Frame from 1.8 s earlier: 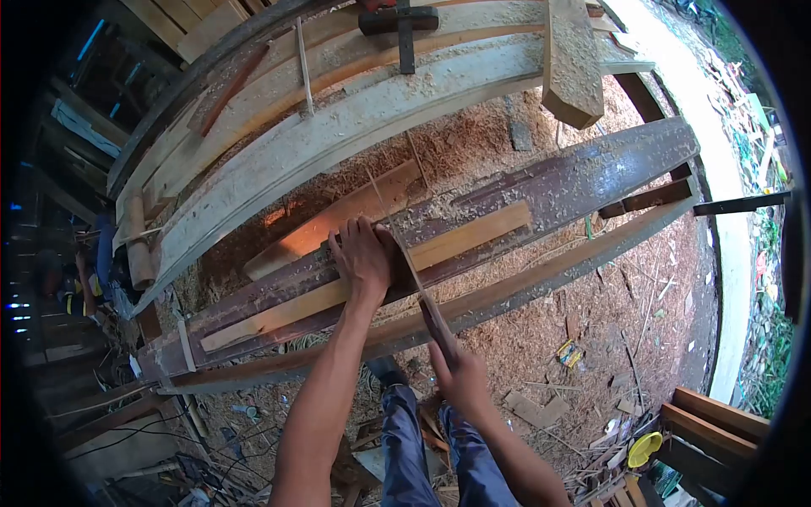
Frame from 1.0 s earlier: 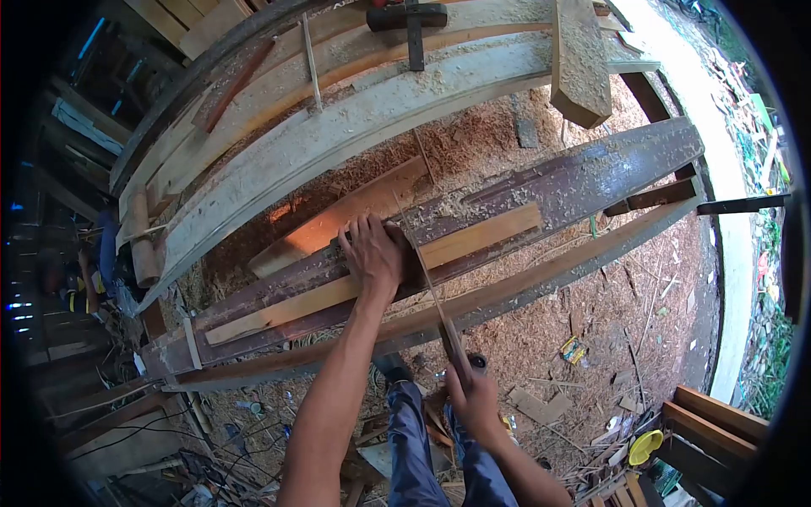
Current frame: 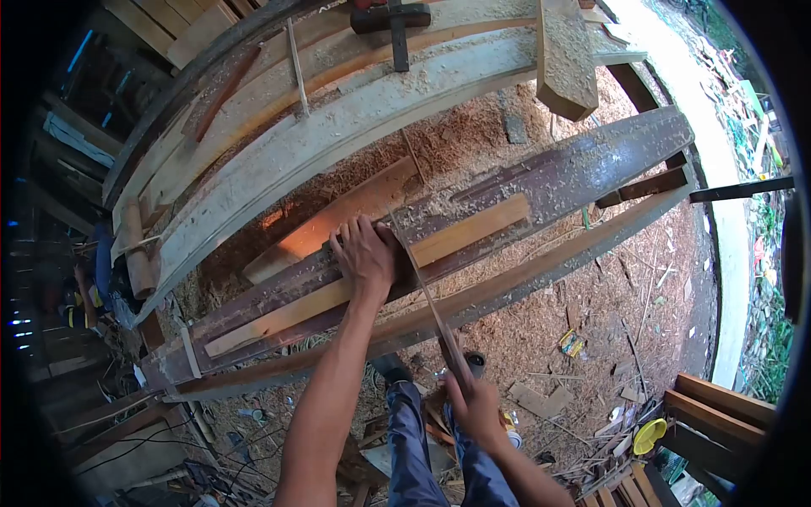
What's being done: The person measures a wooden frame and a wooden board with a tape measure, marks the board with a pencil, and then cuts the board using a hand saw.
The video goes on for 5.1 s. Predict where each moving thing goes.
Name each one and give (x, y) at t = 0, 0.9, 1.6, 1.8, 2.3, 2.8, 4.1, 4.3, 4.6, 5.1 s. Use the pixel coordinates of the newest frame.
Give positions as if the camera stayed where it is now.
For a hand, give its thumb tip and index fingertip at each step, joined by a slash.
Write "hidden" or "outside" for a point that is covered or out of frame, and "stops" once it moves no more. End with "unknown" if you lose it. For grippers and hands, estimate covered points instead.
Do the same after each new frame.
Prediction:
hand saw: (432, 308) (421, 276) (418, 278) (438, 319) (438, 298) (418, 265) (418, 267) (435, 306) (432, 293) (418, 265)
right hand: (446, 373)/(446, 354) (442, 354)/(448, 361) (433, 337)/(439, 346) (452, 389)/(453, 387) (465, 357)/(471, 360) (430, 325)/(439, 340) (441, 337)/(454, 350) (445, 363)/(454, 376) (449, 365)/(455, 376) (434, 320)/(441, 330)

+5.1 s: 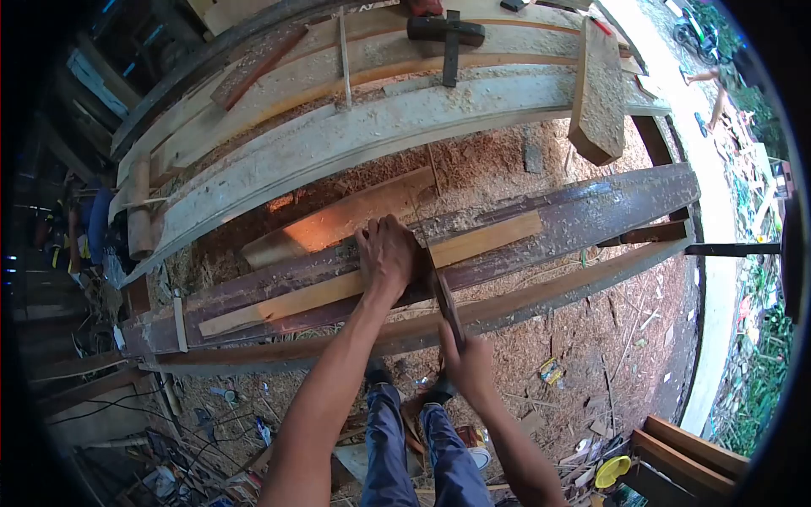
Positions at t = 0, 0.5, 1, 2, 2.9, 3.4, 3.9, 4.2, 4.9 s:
hand saw: (438, 275) (451, 322) (442, 294) (424, 243) (449, 314) (439, 277) (441, 279) (445, 302) (481, 291)
left hand: (402, 233)/(397, 225) (404, 225)/(395, 224) (399, 234)/(393, 226) (395, 233)/(388, 222) (398, 219)/(393, 220) (396, 232)/(390, 223) (398, 234)/(390, 221) (395, 230)/(388, 223) (415, 259)/(411, 242)
right hand: (447, 329)/(450, 340) (462, 375)/(463, 381) (450, 358)/(454, 366) (436, 287)/(439, 296) (471, 389)/(469, 403) (461, 338)/(460, 345) (462, 354)/(456, 361) (462, 365)/(460, 385) (501, 357)/(489, 375)

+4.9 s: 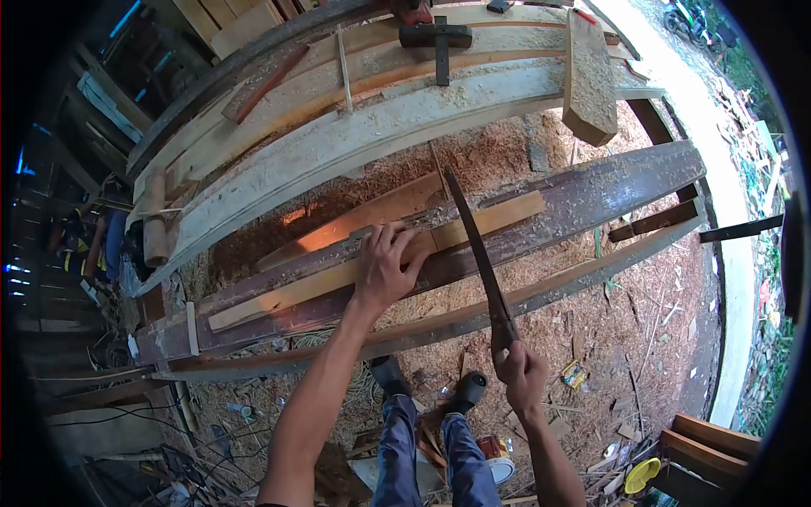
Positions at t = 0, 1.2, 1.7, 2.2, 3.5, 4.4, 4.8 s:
hand saw: (488, 274) (509, 279) (495, 278) (500, 335) (505, 316) (454, 337) (483, 284)
long narrow light wooden board: (378, 262) (431, 275) (428, 273) (430, 271) (413, 267) (366, 261) (346, 265)
left hand: (417, 243)/(413, 226) (476, 263)/(472, 239) (454, 210)/(439, 196) (447, 206)/(436, 196) (455, 260)/(454, 229) (395, 246)/(378, 219) (392, 224)/(371, 205)
right hand: (514, 341)/(503, 363) (525, 348)/(513, 365) (504, 349)/(500, 364) (509, 403)/(503, 418) (531, 384)/(524, 402) (486, 440)/(480, 464) (540, 352)/(550, 381)

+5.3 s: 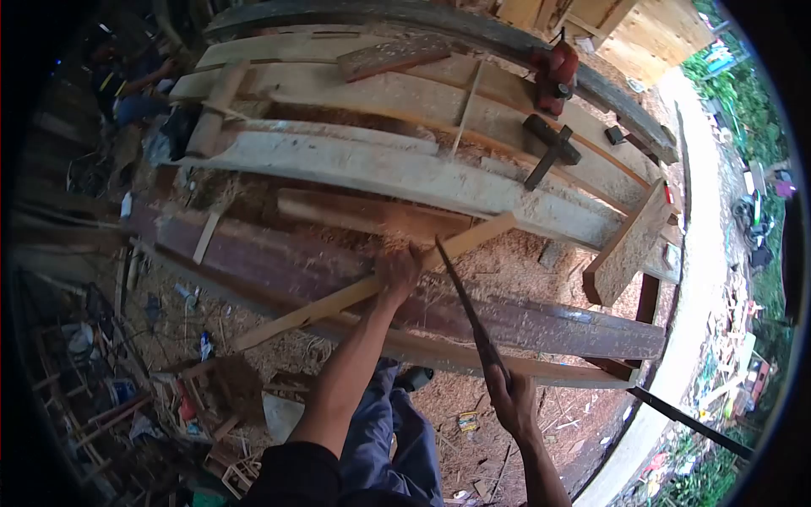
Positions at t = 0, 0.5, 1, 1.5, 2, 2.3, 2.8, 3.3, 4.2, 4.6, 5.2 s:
hand saw: (471, 317) (476, 305) (479, 295) (473, 289) (468, 284) (470, 289) (432, 228) (446, 248) (445, 238) (452, 256) (444, 237)
left hand: (416, 246)/(404, 256) (412, 230)/(409, 246) (417, 236)/(403, 254) (412, 237)/(404, 257) stops
right hand: (494, 363)/(498, 383) (502, 351)/(509, 375) (509, 344)/(517, 368) (504, 335)/(512, 360) (498, 328)/(508, 356) (499, 333)/(505, 354) (437, 249)/(443, 262) (459, 277)/(467, 300) (460, 271)/(467, 293) (469, 286)/(470, 276) (457, 260)/(459, 282)

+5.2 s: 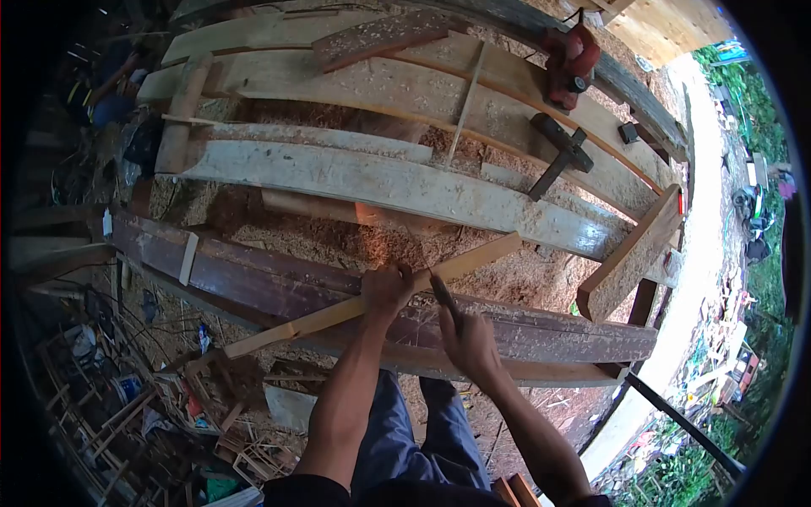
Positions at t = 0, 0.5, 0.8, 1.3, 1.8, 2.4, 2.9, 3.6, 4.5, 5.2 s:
hand saw: (436, 280) (461, 316) (462, 326) (435, 284) (434, 281) (426, 286) (451, 312) (446, 317) (462, 318) (454, 315)
right hand: (449, 309)/(450, 328) (470, 360)/(472, 369) (475, 372)/(474, 382) (448, 323)/(457, 340) (451, 319)/(458, 337) (441, 326)/(450, 344) (479, 357)/(490, 375) (474, 368)/(489, 385) (492, 357)/(499, 375) (493, 360)/(506, 380)

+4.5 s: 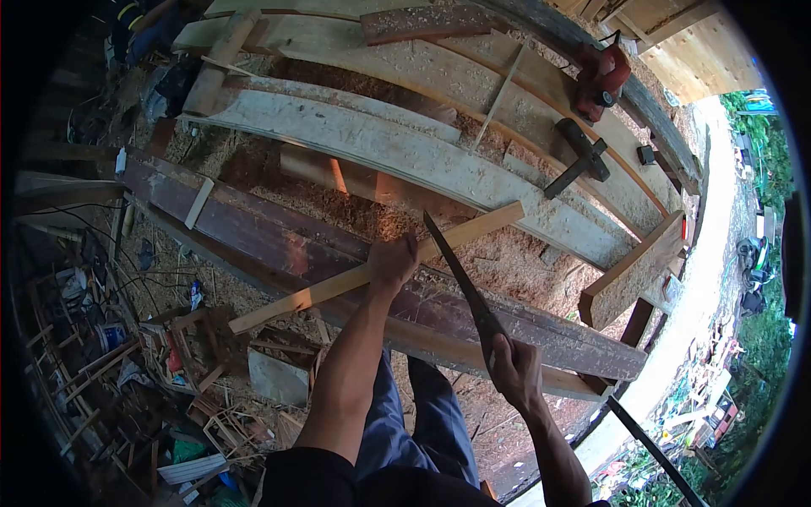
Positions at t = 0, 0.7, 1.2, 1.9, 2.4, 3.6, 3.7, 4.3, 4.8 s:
hand saw: (470, 292) (465, 285) (468, 288) (460, 307) (451, 268) (471, 303) (467, 298) (435, 235) (441, 250)
right hand: (496, 334)/(499, 356) (499, 333)/(507, 359) (497, 333)/(504, 360) (477, 360)/(476, 363) (473, 297)/(488, 333) (496, 349)/(501, 372) (495, 347)/(503, 371) (456, 258)/(467, 288) (455, 272)/(458, 294)

